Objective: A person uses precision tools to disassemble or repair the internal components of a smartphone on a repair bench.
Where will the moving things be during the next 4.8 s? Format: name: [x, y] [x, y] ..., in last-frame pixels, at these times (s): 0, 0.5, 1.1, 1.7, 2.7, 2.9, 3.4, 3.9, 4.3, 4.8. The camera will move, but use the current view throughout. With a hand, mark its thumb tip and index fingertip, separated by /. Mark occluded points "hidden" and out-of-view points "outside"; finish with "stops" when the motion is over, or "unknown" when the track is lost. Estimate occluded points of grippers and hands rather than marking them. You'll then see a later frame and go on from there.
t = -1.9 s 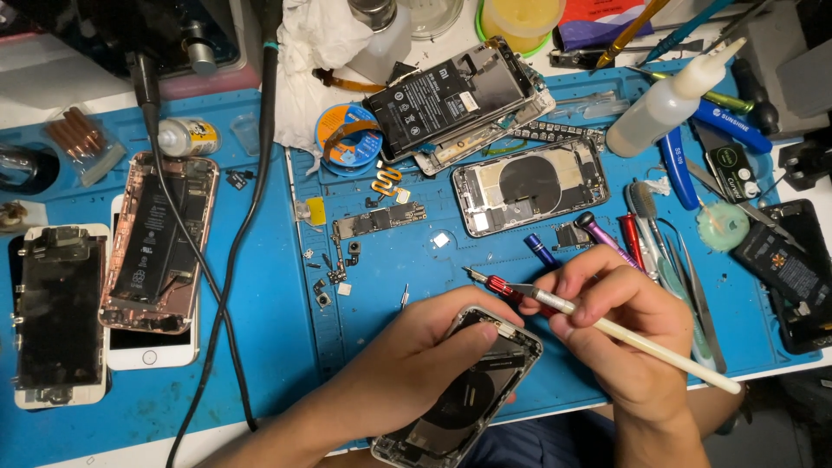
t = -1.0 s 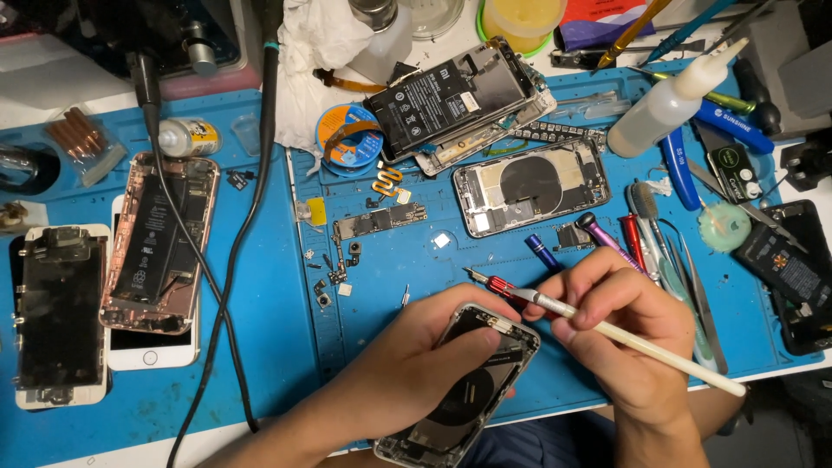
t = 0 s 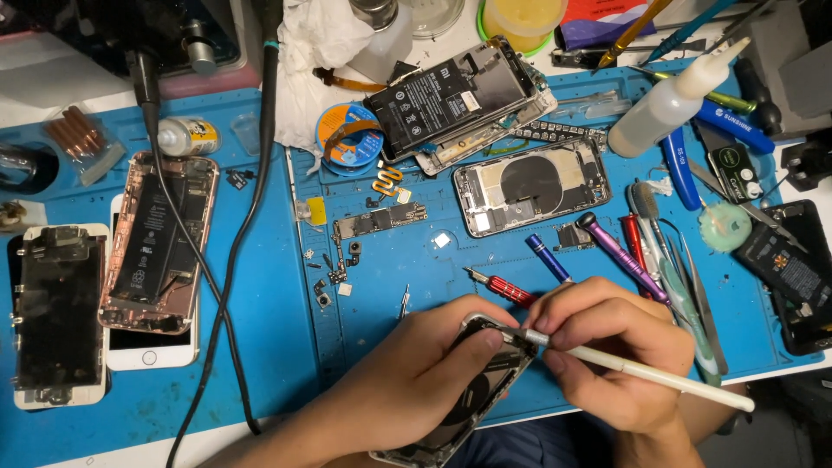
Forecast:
opened smartphone housing with black charging coil: [463, 395] [461, 393] [465, 407] [466, 410] [470, 402] [467, 392] [474, 367] [482, 367] [491, 367] [492, 368]
white-handled precision knife: [624, 367] [621, 368] [626, 355] [628, 352] [634, 334] [640, 321] [621, 329] [623, 335] [620, 340] [619, 346]
left hand: [499, 324]/[517, 343] [491, 323]/[505, 347] [497, 338]/[503, 358] [500, 343]/[506, 360] [503, 339]/[516, 351] [496, 322]/[515, 316] [488, 313]/[487, 265] [487, 301]/[483, 305] [497, 312]/[492, 306] [497, 312]/[487, 313]
right hand: [545, 352]/[558, 345] [538, 346]/[548, 346] [539, 350]/[557, 354] [539, 353]/[558, 351] [569, 337]/[570, 330] [582, 313]/[570, 300] [533, 340]/[550, 309] [535, 344]/[553, 316] [533, 345]/[551, 319] [532, 346]/[547, 324]

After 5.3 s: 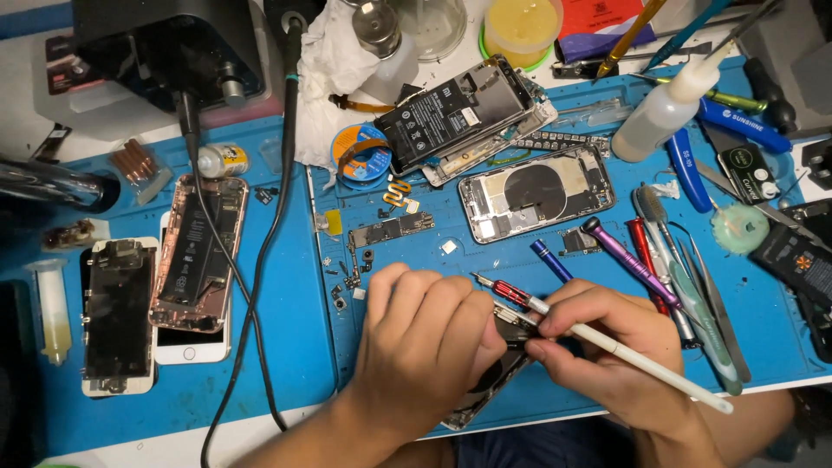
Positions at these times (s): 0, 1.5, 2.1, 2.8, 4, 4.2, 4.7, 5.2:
opened smartphone housing with black charging coil: [489, 369] [495, 370] [496, 374] [486, 385] [505, 374] stops
white-handled precision knife: [616, 348] [619, 351] [621, 347] [628, 327] [648, 346] stops
left hand: [485, 306]/[481, 310] [485, 308]/[485, 315] [478, 315]/[480, 320] [485, 313]/[501, 305] [468, 295]/[481, 301] stops
right hand: [529, 347]/[546, 332] [529, 347]/[547, 334] [532, 345]/[547, 329] [546, 334]/[560, 310] [590, 337]/[568, 319] [587, 332]/[566, 317] [584, 327]/[564, 318] [588, 322]/[568, 317]

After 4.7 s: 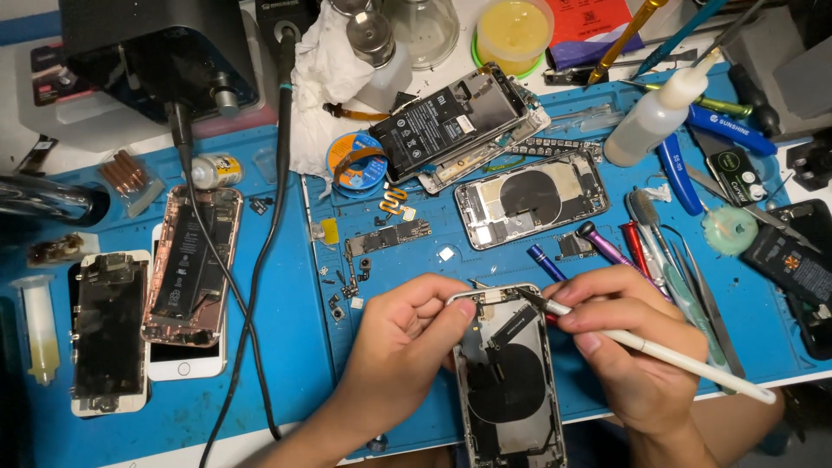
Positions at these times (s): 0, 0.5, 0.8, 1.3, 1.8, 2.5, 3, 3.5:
left hand: [470, 306]/[483, 306] [469, 304]/[481, 309] [470, 304]/[480, 309] [478, 311]/[493, 313] [483, 316]/[503, 317] stops
right hand: [583, 331]/[562, 322] [587, 327]/[566, 321] [576, 329]/[555, 323] [578, 336]/[554, 328] [587, 345]/[560, 338] [588, 348]/[560, 340] [581, 343]/[558, 340] [570, 341]/[557, 329]

